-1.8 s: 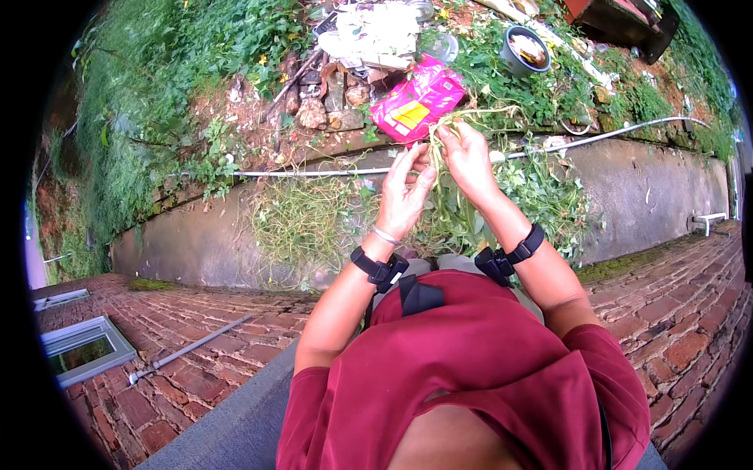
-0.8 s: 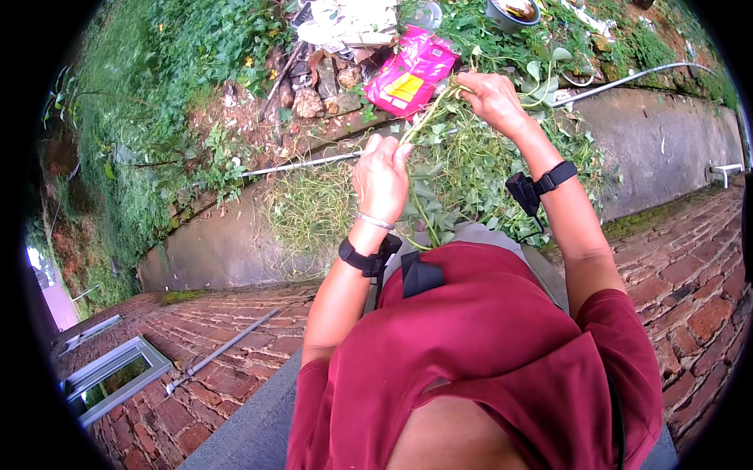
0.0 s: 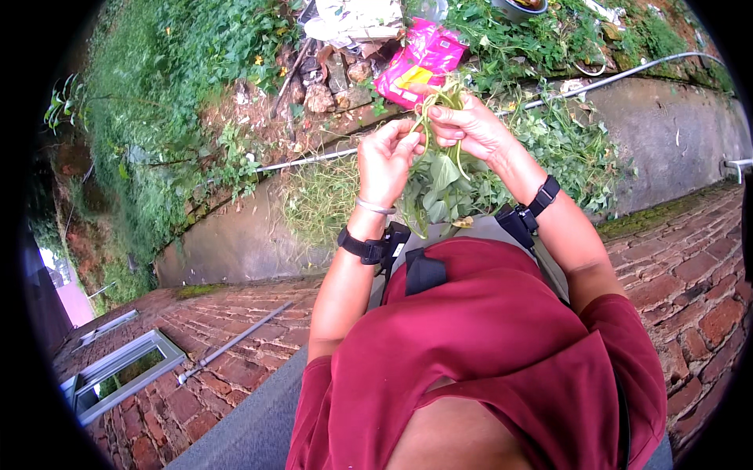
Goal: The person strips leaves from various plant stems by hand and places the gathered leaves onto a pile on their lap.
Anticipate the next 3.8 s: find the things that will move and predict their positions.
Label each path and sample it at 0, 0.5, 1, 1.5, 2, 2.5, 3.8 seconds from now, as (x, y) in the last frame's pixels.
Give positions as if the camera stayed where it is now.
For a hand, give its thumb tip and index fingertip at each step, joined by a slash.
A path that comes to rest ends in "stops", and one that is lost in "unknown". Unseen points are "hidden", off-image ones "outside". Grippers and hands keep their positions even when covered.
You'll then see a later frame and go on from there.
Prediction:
bunch of picked green leaves: (447, 135) (445, 139) (486, 109) (423, 123) (514, 119) (448, 199) (449, 214)
long green vine stem: (418, 123) (414, 145) (388, 146) (403, 135) (397, 189) (427, 160) (420, 201)
left hand: (418, 138)/(421, 132) (411, 152)/(411, 154) (387, 134)/(392, 136) (412, 147)/(410, 149) (387, 207)/(395, 213) (422, 160)/(423, 154) (428, 203)/(427, 203)
right hand: (428, 107)/(421, 109) (435, 147)/(439, 148) (475, 105)/(468, 104) (410, 121)/(423, 111) (504, 119)/(509, 123) (434, 199)/(430, 182) (435, 207)/(435, 204)

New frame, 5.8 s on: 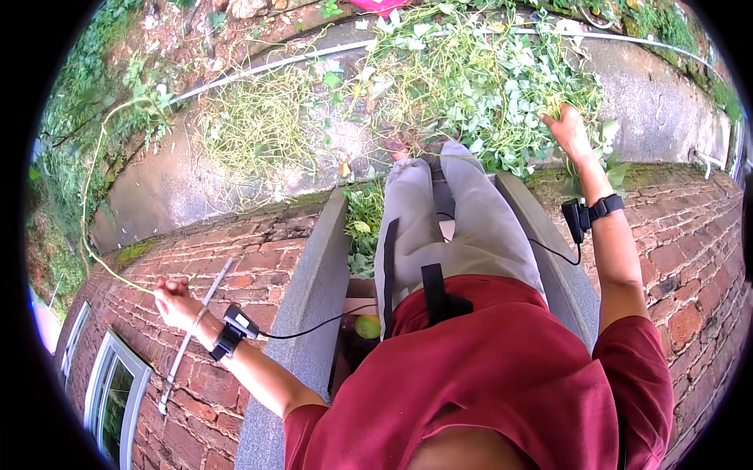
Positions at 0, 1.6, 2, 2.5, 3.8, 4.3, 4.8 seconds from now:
bunch of picked green leaves: (571, 129) (725, 199) (502, 120) (402, 178) (591, 125) (512, 191) (489, 173)
branching vine with brown root: hidden (445, 104) (249, 341) outside (421, 188) (459, 173) (455, 121)
left hand: (157, 280)/(162, 273) (435, 98)/(443, 100) (116, 358)/(141, 303) unknown

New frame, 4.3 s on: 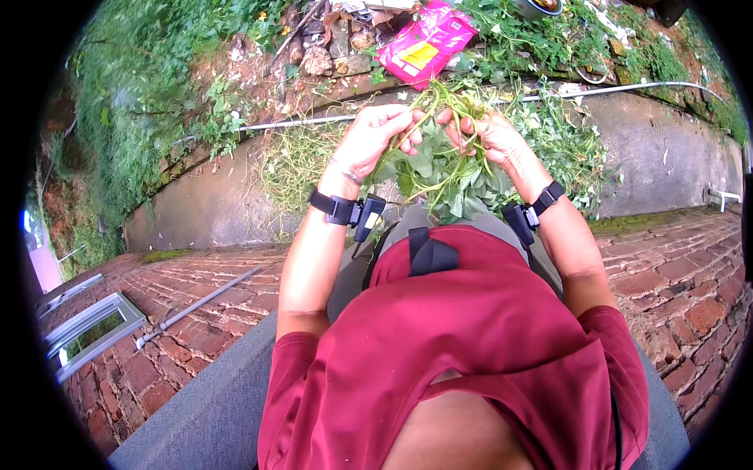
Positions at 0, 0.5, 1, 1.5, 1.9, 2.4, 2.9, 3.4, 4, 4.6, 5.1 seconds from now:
bunch of picked green leaves: (462, 141) (463, 155) (476, 123) (472, 133) (474, 145) (596, 78) (540, 97) (462, 125) (461, 127) (466, 118) (574, 108)
branching vine with brown root: (426, 129) (436, 121) (445, 122) (432, 124) (435, 132) (429, 116) (434, 105) (423, 98) (432, 99) (437, 107) (381, 109)
left hand: (411, 116)/(424, 120) (437, 129)/(445, 125) (454, 136)/(440, 135) (424, 102)/(432, 109) (410, 104)/(423, 114) (390, 90)/(401, 88) (361, 52)/(374, 59) (365, 62)/(379, 59) (415, 81)/(415, 69) (401, 85)/(421, 81) (339, 76)/(355, 70)
right hand: (464, 122)/(441, 119) (445, 111)/(439, 112) (450, 123)/(447, 118) (456, 144)/(452, 135) (460, 140)/(463, 146) (587, 72)/(588, 80) (524, 99)/(528, 92) (438, 111)/(437, 95) (429, 104)/(429, 90) (451, 103)/(465, 105) (590, 76)/(584, 88)

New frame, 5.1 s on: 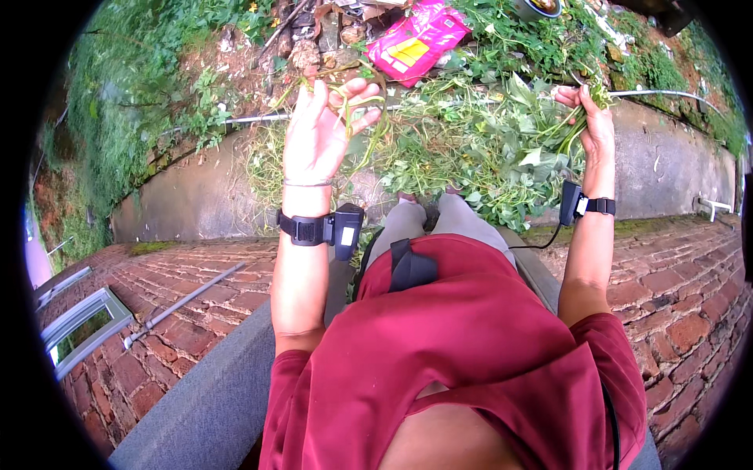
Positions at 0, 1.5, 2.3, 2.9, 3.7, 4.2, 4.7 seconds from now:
bunch of picked green leaves: (565, 117) (507, 119) (608, 135) (633, 103) (510, 112) (455, 123) (350, 270)
branching vine with brown root: (359, 117) (443, 107) (528, 86) (595, 144) (490, 70) hidden hidden
left hand: (315, 83)/(333, 76) (395, 92)/(404, 82) (467, 106)/(473, 87) (487, 171)/(486, 172) (354, 60)/(377, 56) (441, 149)/(396, 101) (379, 273)/(371, 270)
right hand: (584, 86)/(577, 98) (500, 78)/(499, 80) (700, 84)/(695, 84) (691, 52)/(682, 52) (461, 80)/(460, 77) (411, 102)/(407, 107) (416, 164)/(422, 160)

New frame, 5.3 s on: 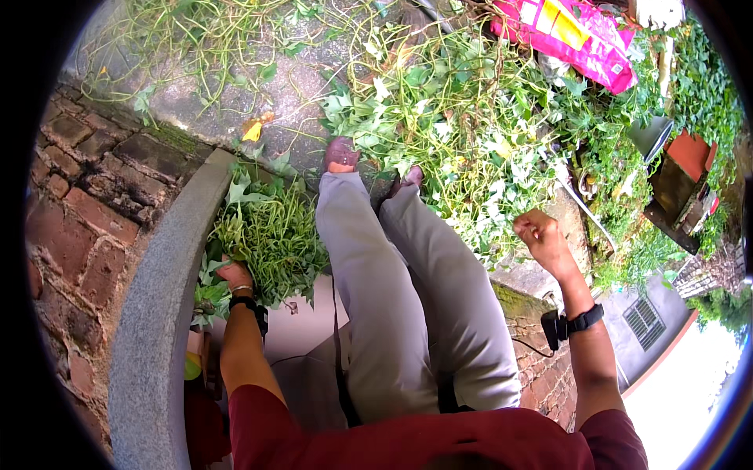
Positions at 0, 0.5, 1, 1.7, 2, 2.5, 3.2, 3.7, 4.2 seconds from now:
branching vine with brown root: (453, 76) (453, 76) (594, 158) hidden (713, 309) (683, 234) (577, 182) (602, 202) (603, 225)
left hand: (236, 257)/(229, 253) (253, 294)/(228, 282) (280, 257)/(269, 244) (715, 259)/(718, 252) (650, 328)/(663, 313) (714, 348)/(706, 341) (667, 296)/(665, 267) (687, 343)/(677, 332) (669, 363)/(657, 339)
right hand: (519, 225)/(517, 223) (478, 77)/(519, 71) (659, 223)/(659, 204) unknown

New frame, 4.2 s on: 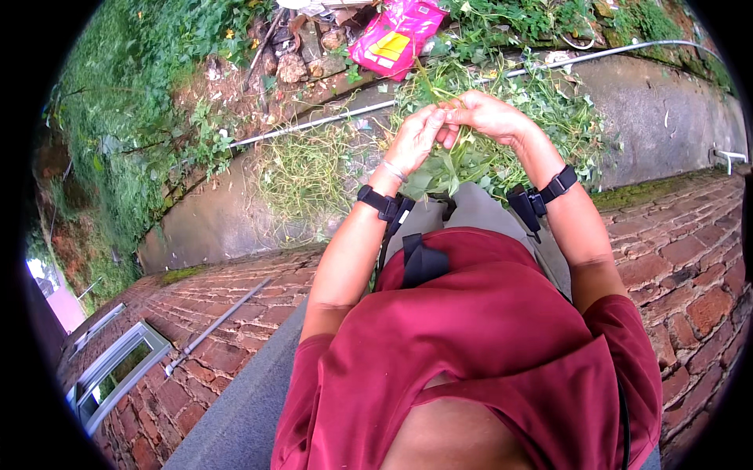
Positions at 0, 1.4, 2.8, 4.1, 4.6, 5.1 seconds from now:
branching vine with brown root: (445, 108) (412, 97) (346, 107) (399, 135) (356, 135) (362, 123)
small bunch of picked green leaves: hidden (466, 150) (404, 198) (453, 132) (577, 84) (461, 153)
left hand: (449, 112)/(455, 113) (408, 90)/(409, 106) (338, 96)/(339, 102) (415, 139)/(402, 149) (354, 136)/(352, 161) (354, 99)/(357, 130)
right hand: (441, 117)/(446, 130) (429, 92)/(436, 107) (410, 196)/(402, 181) (443, 126)/(439, 118) (566, 77)/(571, 67) (451, 147)/(441, 131)

